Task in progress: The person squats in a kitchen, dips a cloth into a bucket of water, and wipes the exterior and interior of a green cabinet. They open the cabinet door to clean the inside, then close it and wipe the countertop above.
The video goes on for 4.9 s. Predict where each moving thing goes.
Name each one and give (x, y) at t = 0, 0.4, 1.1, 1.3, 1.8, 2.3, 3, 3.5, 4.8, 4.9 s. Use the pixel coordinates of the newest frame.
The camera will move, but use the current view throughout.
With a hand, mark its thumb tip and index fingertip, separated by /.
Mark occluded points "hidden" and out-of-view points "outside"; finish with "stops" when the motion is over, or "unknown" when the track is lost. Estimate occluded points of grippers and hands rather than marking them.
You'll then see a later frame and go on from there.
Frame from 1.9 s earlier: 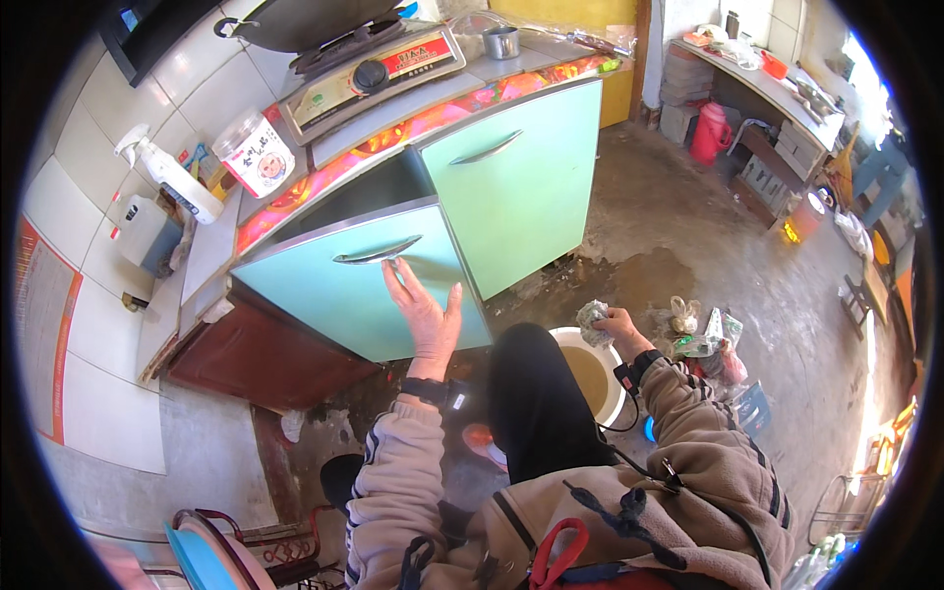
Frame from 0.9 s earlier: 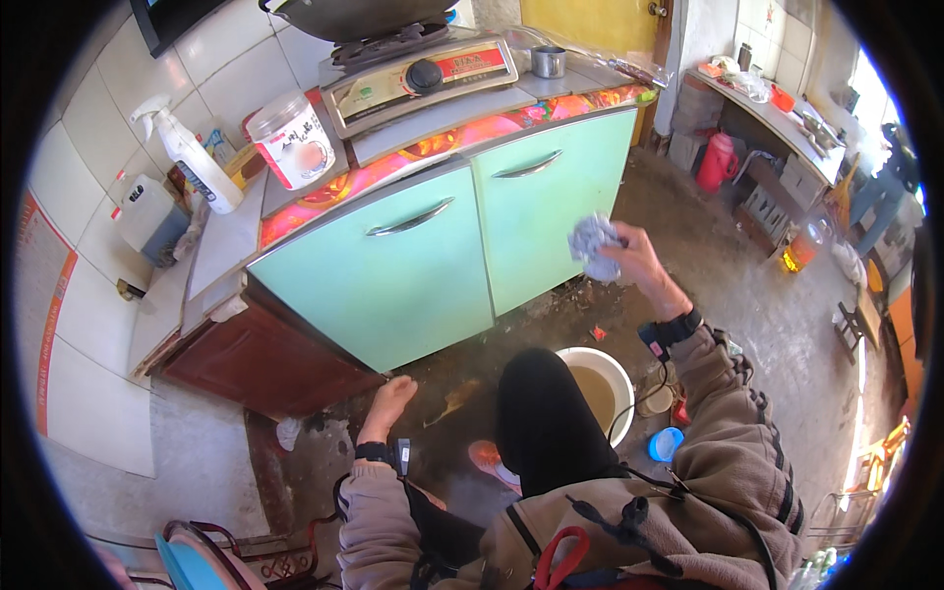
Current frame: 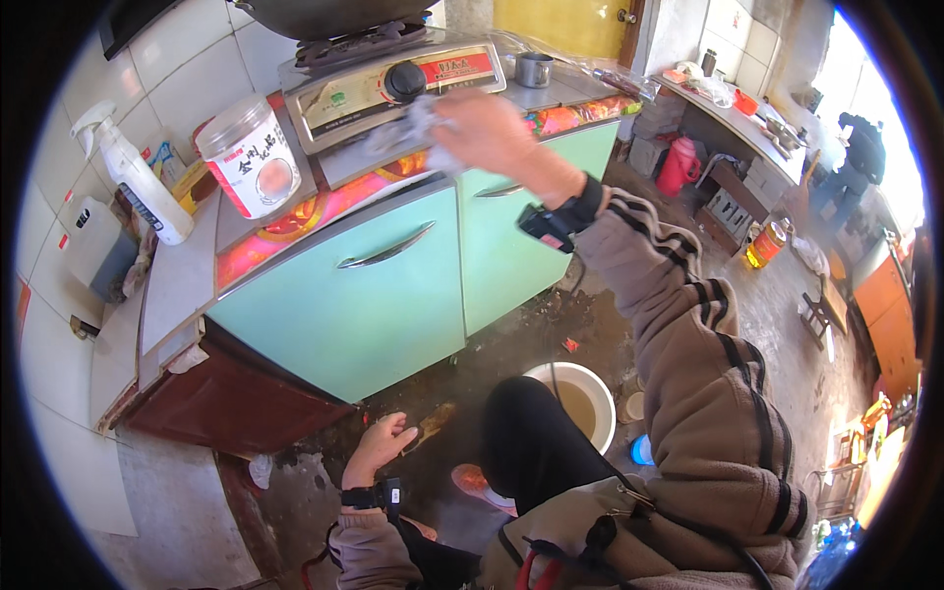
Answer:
grey cleaning cloth: (420, 133) (477, 113) (465, 117) (516, 96) (530, 101) (512, 100) (513, 99) (526, 103) (527, 111) (556, 113)
left hand: (414, 431)/(402, 415) (413, 438)/(400, 421) (404, 445)/(391, 427) stops
right hand: (436, 132)/(442, 118) (486, 118)/(487, 105) (480, 117)/(479, 101) (525, 91)/(526, 78) (530, 104)/(522, 90) (514, 91)/(499, 81) (517, 89)/(500, 79) (539, 107)/(524, 93) (537, 109)/(530, 94) (559, 104)/(551, 89)

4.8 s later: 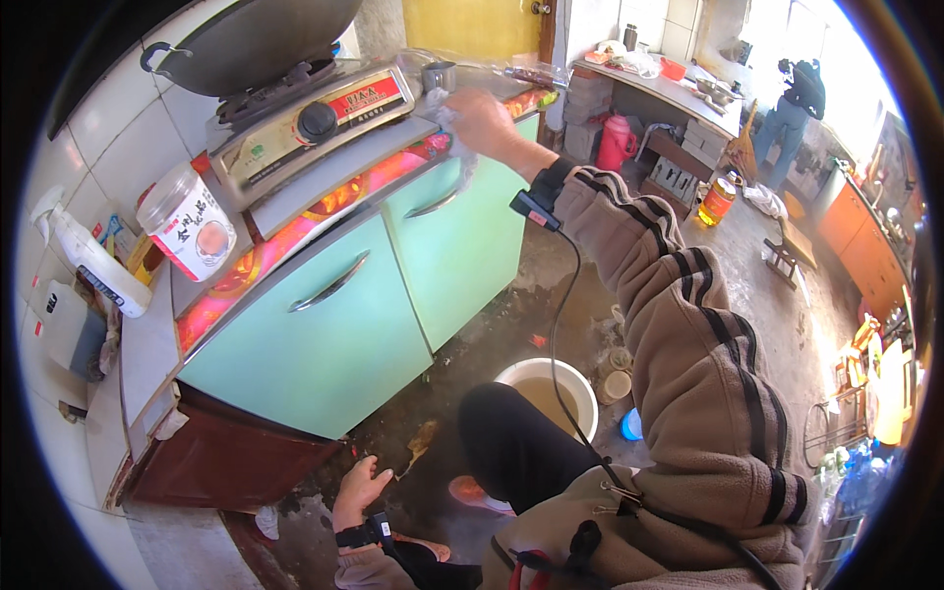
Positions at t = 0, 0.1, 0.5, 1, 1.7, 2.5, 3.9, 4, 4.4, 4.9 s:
grey cleaning cloth: (444, 124) (473, 120) (501, 127) (460, 160) (508, 125) (509, 117) (441, 144) (418, 164) (295, 194) (318, 241)
right hand: (454, 120)/(444, 106) (475, 110)/(465, 97) (495, 111)/(494, 97) (461, 139)/(450, 123) (504, 113)/(504, 101) (515, 104)/(513, 87) (426, 122)/(421, 105) (412, 135)/(406, 119) (319, 204)/(304, 195) (291, 216)/(275, 203)

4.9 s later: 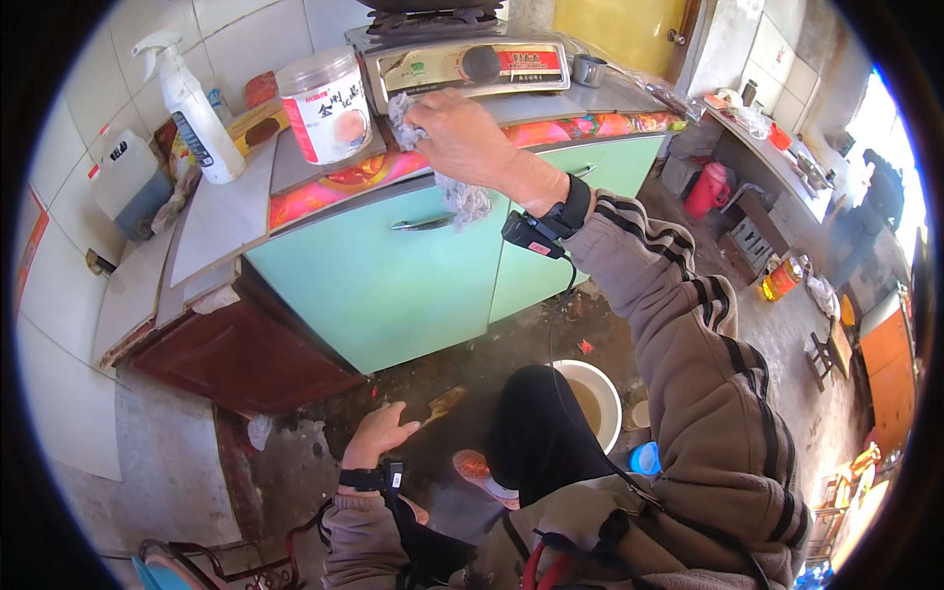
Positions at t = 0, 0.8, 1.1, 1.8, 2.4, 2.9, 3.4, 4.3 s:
grey cleaning cloth: (445, 174) (450, 171) (437, 175) (444, 143) (455, 142) (446, 132) (461, 75) (536, 91)
right hand: (427, 141)/(415, 123) (435, 137)/(426, 123) (419, 146)/(408, 130) (415, 97)/(399, 79) (433, 89)/(419, 73) (421, 81)/(408, 65) (465, 17)/(469, 5) (547, 54)/(545, 38)

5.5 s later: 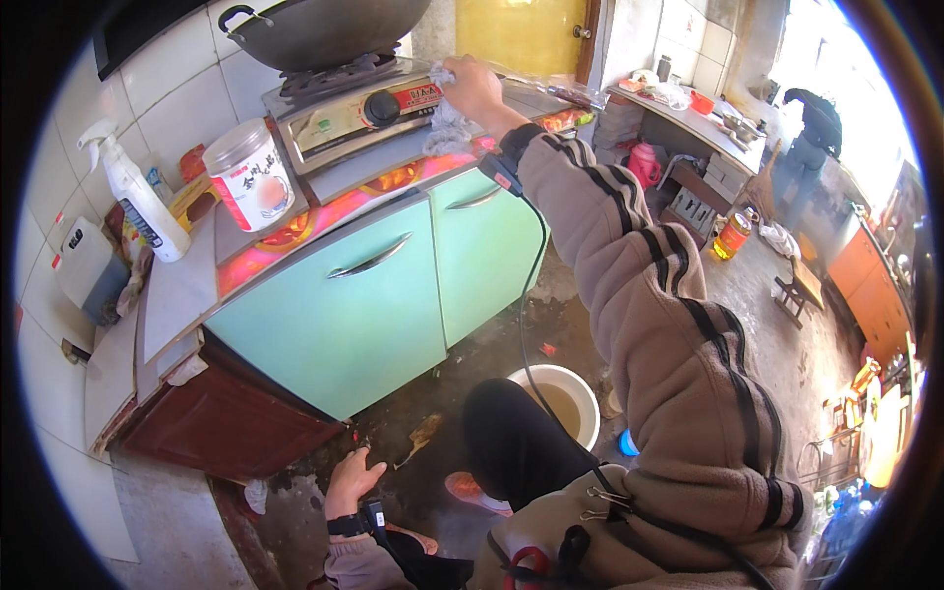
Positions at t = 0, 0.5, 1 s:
grey cleaning cloth: (448, 118) (450, 125) (405, 123)
right hand: (445, 85)/(441, 71) (452, 81)/(452, 69) (375, 87)/(367, 70)

